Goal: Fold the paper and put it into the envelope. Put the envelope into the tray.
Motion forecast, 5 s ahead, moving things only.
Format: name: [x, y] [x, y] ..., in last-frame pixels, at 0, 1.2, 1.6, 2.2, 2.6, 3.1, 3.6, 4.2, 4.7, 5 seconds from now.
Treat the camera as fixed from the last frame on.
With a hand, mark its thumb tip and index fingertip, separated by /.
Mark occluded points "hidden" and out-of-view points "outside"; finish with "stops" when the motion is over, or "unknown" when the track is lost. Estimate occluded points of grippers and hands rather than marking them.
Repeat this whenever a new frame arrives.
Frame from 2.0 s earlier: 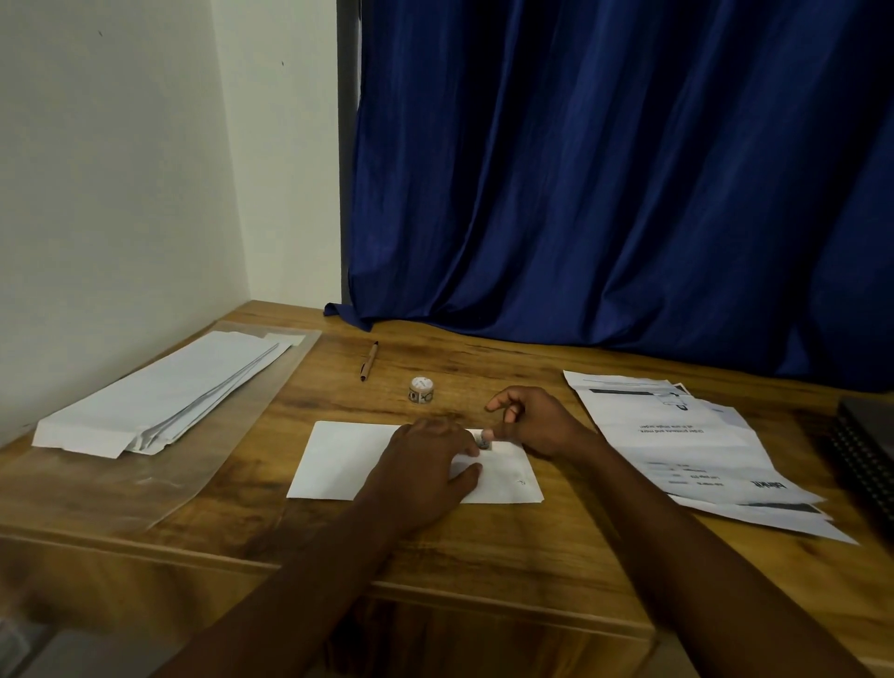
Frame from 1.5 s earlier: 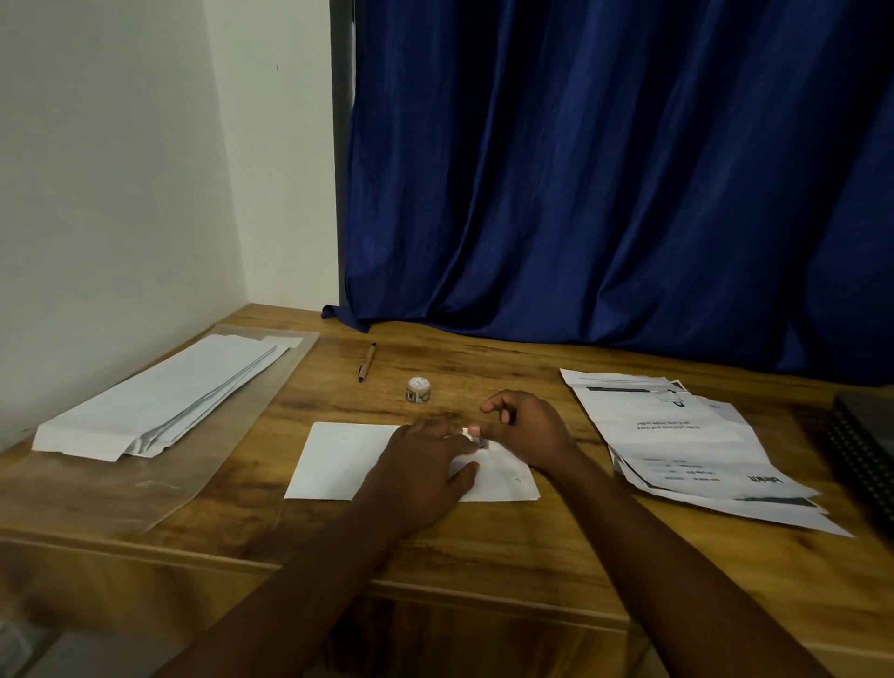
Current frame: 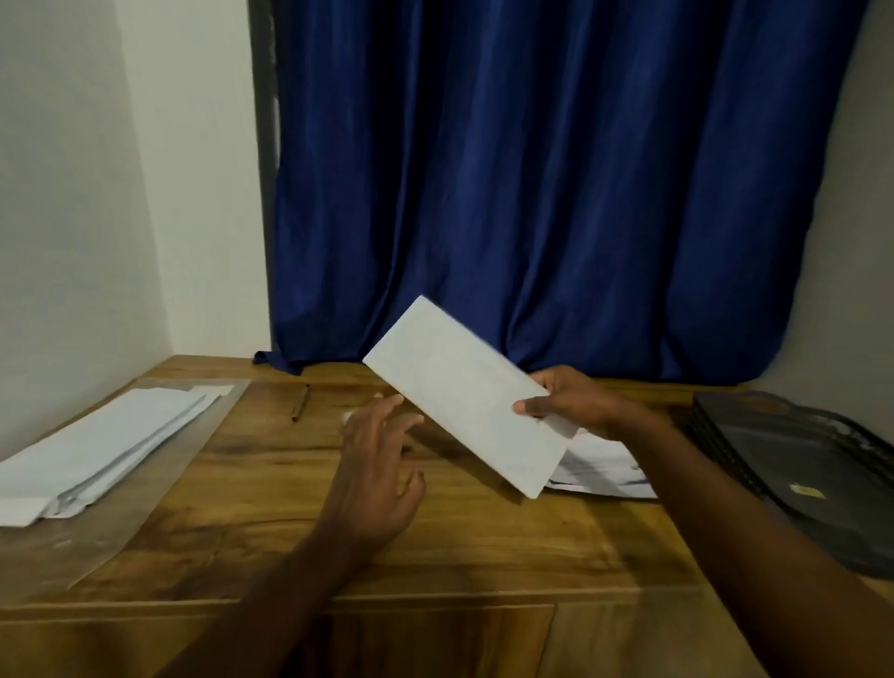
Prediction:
white envelope: [468, 396] [705, 443] stops
printed white paper sheet: [603, 459] [603, 459] [603, 459] [579, 440] [582, 399] [524, 381] [479, 464] [467, 445] [419, 480] [396, 500]
left hand: [420, 472]/[417, 417] [647, 526]/[630, 494] [645, 526]/[629, 497] [643, 523]/[629, 492] [595, 460]/[578, 439] [399, 361]/[375, 346] [372, 466]/[374, 440] [359, 387]/[365, 401] [333, 469]/[329, 446] [324, 456]/[286, 394]
right hand: [515, 410]/[515, 407] [837, 470]/[854, 462] [649, 445]/[669, 451] [634, 457]/[658, 456] [628, 373]/[631, 368] [562, 301]/[557, 299] [504, 394]/[503, 402] [468, 349]/[447, 357] [461, 422]/[469, 428] [449, 408]/[456, 389]

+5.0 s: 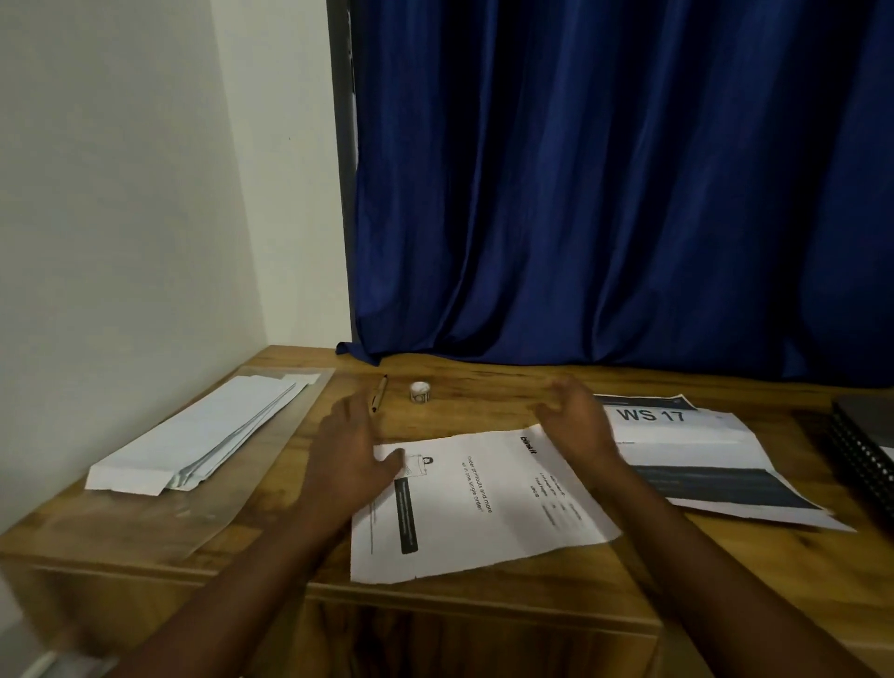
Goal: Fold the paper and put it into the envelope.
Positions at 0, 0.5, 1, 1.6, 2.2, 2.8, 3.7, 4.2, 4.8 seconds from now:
printed white paper sheet: [478, 500] [456, 502] [461, 520] [479, 516] [512, 490] [487, 499] [486, 518] [486, 523] [489, 526]
left hand: [406, 450]/[370, 387] [432, 484]/[416, 445] [405, 633]/[421, 509] [419, 552]/[437, 527] [466, 476]/[431, 412] [479, 521]/[468, 494] [470, 535]/[435, 475] [464, 546]/[433, 479] [449, 541]/[468, 462]
right hand: [533, 406]/[540, 385] [484, 472]/[495, 437] [508, 479]/[509, 446] [481, 640]/[464, 525] [579, 452]/[606, 429] [515, 534]/[511, 504] [463, 457]/[464, 430] [497, 436]/[507, 422] [519, 452]/[520, 423]

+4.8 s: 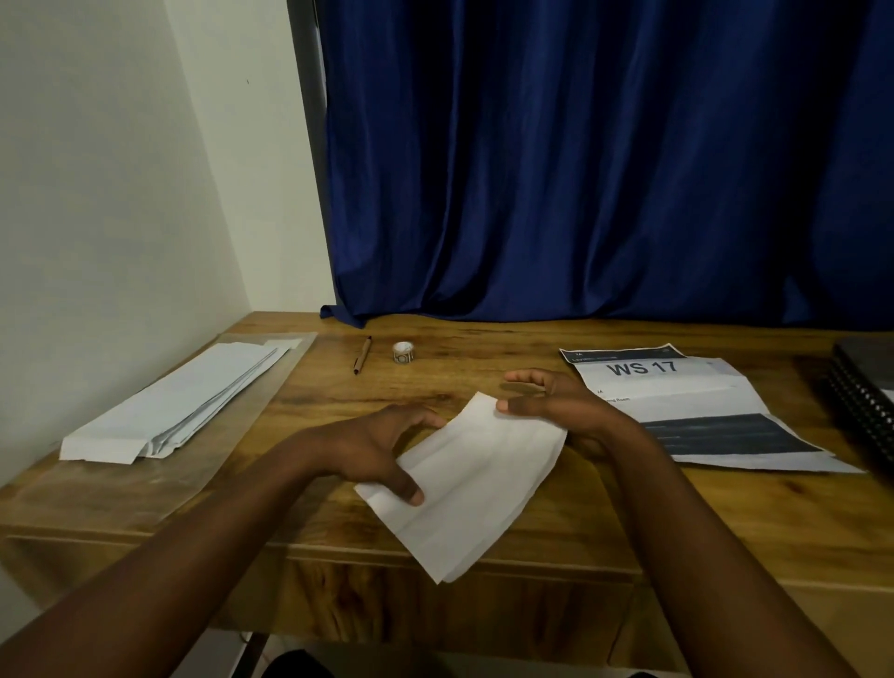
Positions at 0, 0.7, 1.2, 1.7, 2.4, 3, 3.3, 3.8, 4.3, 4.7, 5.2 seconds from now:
printed white paper sheet: [465, 482] [447, 414] [462, 434] [446, 434] [464, 450] [456, 418] [458, 417] [461, 415] [462, 413] [461, 424] [540, 468]
white envelope: [169, 397] [169, 397] [169, 397] [169, 397] [169, 397] [169, 397] [169, 397] [185, 375] [149, 332] [223, 273] [390, 435]
left hand: [423, 498]/[445, 420] [425, 380]/[441, 362] [442, 444]/[444, 408] [437, 444]/[438, 401] [435, 456]/[410, 388] [279, 362]/[260, 336] [217, 406]/[179, 393] [179, 375]/[172, 381] [125, 298]/[121, 313] [238, 336]/[231, 310] [441, 473]/[448, 455]
right hand: [496, 408]/[501, 379] [503, 368]/[507, 348] [491, 376]/[489, 372] [428, 444]/[435, 406] [449, 463]/[465, 431] [448, 402]/[449, 388] [450, 395]/[444, 389] [453, 395]/[446, 390] [454, 383]/[452, 386] [449, 394]/[443, 350] [498, 400]/[495, 411]

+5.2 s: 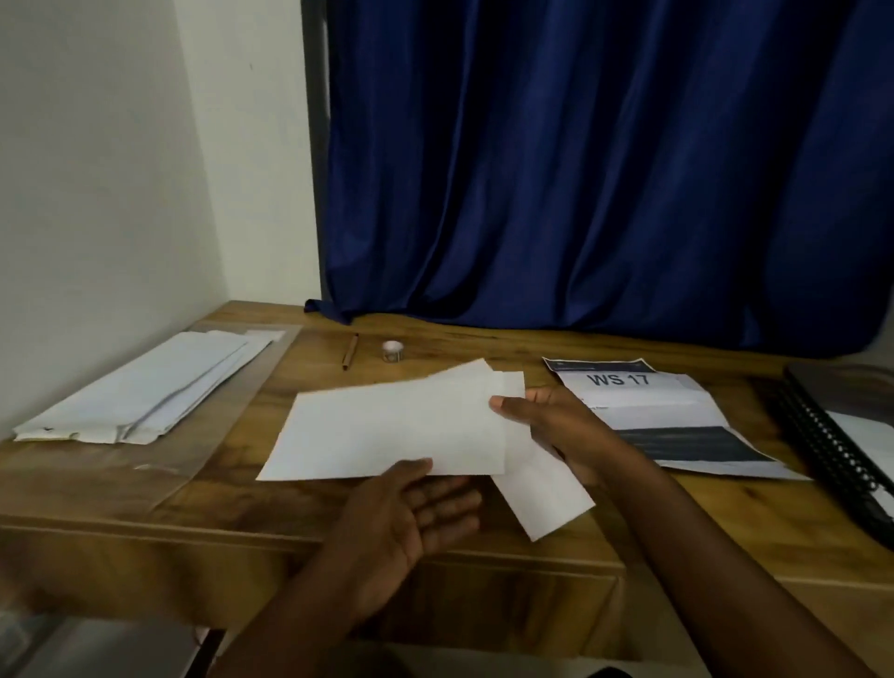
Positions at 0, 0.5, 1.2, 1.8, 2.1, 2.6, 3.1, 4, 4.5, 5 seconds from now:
printed white paper sheet: [528, 468] [513, 493] [507, 506] [506, 511] [518, 514] [528, 509] [607, 449] [552, 468] [511, 440] [502, 432]
white envelope: [391, 431] [368, 457] [376, 451] [372, 450] [378, 444] [396, 439] [378, 430] [385, 431] [357, 426] [371, 433]
left hand: [440, 469]/[442, 453] [468, 522]/[469, 388] [469, 509]/[465, 393] [468, 512]/[462, 391] [476, 502]/[477, 388] [475, 493]/[474, 374] [459, 473]/[450, 365] [476, 489]/[475, 380] [445, 471]/[435, 361] [463, 481]/[456, 374]
right hand: [492, 401]/[486, 412] [490, 448]/[475, 434] [473, 432]/[472, 436] [474, 440]/[468, 441] [470, 434]/[485, 417] [481, 437]/[501, 427] [587, 408]/[586, 391] [497, 448]/[515, 403] [573, 427]/[576, 432] [530, 409]/[533, 418]

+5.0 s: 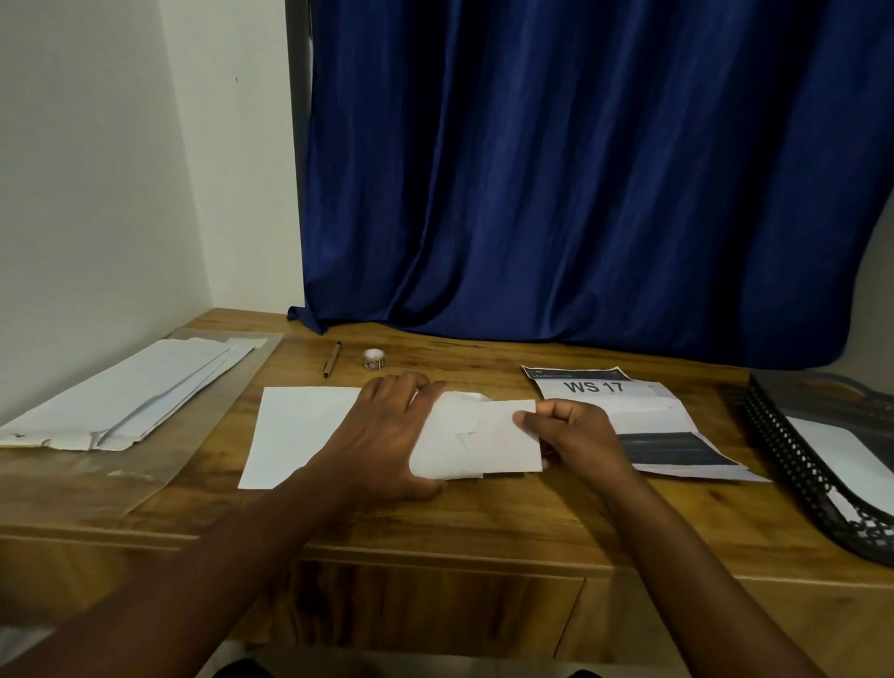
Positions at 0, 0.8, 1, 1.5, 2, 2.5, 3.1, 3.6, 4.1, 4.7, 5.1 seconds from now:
white envelope: [363, 438] [384, 436] [385, 435] [404, 449] [393, 455] [391, 467] [393, 465] [400, 471] [406, 473] [413, 386] [405, 440]
left hand: [451, 485]/[445, 382] [471, 484]/[465, 383] [467, 476]/[458, 376] [427, 485]/[435, 433] [450, 456]/[436, 426] [466, 433]/[466, 390] [480, 451]/[467, 404] [445, 452]/[416, 399] [451, 462]/[420, 413] [450, 376]/[464, 370] [450, 464]/[442, 434]
right hand: [516, 415]/[519, 424] [473, 433]/[468, 430] [499, 402]/[491, 408] [515, 417]/[516, 408] [467, 424]/[496, 426] [473, 425]/[473, 412] [480, 458]/[485, 423] [486, 458]/[488, 423] [485, 458]/[490, 423] [535, 371]/[504, 389] [501, 428]/[511, 442]

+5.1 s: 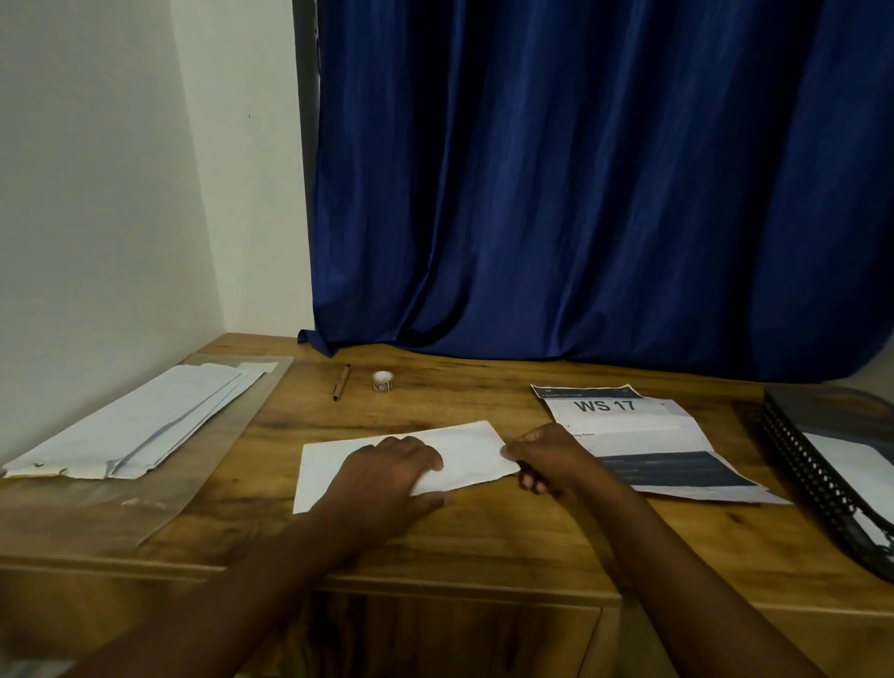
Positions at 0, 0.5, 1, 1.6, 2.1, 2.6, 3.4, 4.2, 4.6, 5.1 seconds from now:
small tape roll: [383, 380] [383, 380] [383, 380] [386, 380] [447, 396] [450, 391] [433, 389] hidden hidden hidden
left hand: [451, 491]/[443, 459] [433, 484]/[435, 459] [434, 469]/[430, 454] [401, 384]/[382, 375] [452, 402]/[450, 381] [450, 409]/[449, 376] [439, 399]/[435, 374] [441, 425]/[434, 370] [445, 441]/[438, 389] [446, 443]/[439, 390]
right hand: [503, 452]/[514, 466] [464, 440]/[477, 406] [473, 412]/[469, 418] [477, 411]/[472, 414] [466, 388]/[461, 372] [466, 394]/[464, 392] [467, 390]/[464, 390] [471, 421]/[472, 424] [452, 433]/[460, 429] [453, 443]/[455, 435]

